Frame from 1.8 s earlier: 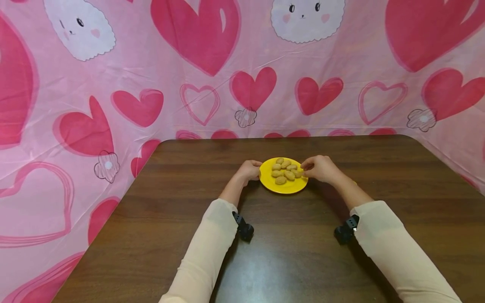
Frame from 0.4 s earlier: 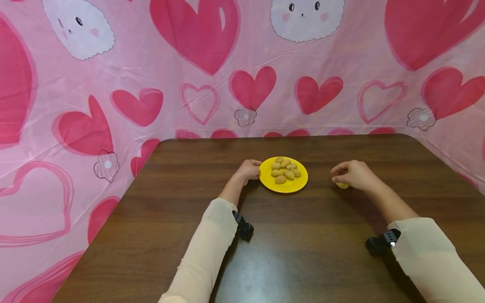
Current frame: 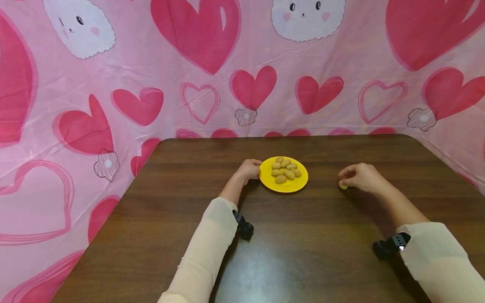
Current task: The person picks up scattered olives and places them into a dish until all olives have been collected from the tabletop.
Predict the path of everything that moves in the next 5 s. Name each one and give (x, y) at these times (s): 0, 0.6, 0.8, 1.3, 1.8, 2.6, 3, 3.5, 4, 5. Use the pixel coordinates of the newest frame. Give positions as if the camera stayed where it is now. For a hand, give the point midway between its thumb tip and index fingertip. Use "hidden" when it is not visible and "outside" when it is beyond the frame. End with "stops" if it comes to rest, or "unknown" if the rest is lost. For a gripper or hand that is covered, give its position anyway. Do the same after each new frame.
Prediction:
yellow-green olive: (343, 184) (341, 186) (341, 186) (338, 179) (331, 173) (318, 171) (309, 172) (301, 174) (299, 177) (297, 178)
right hand: (342, 181) (340, 187) (341, 187) (340, 180) (333, 174) (318, 171) (311, 172) (303, 173) (300, 176) (297, 177)

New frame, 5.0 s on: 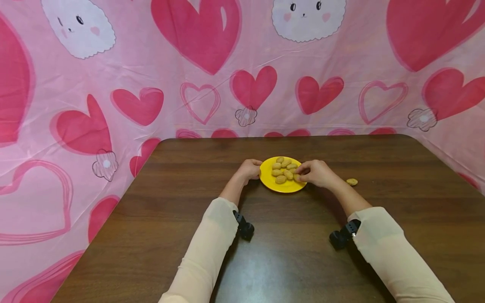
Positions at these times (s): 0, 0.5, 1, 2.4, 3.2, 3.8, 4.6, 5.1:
yellow-green olive: (352, 181) (352, 181) (352, 181) (352, 181) (351, 182) (351, 182) (348, 178) (342, 174)
right hand: (297, 177) (297, 177) (301, 173) (338, 170) (351, 179) (354, 184) (350, 180) (344, 176)

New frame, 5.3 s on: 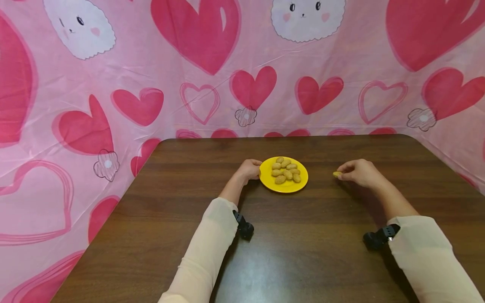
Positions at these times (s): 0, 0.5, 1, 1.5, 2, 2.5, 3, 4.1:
yellow-green olive: (338, 174) (326, 175) (319, 175) (313, 176) (304, 177) (300, 178) (297, 180) (293, 180)
right hand: (340, 175) (327, 176) (320, 176) (314, 178) (306, 178) (300, 177) (298, 180) (295, 181)

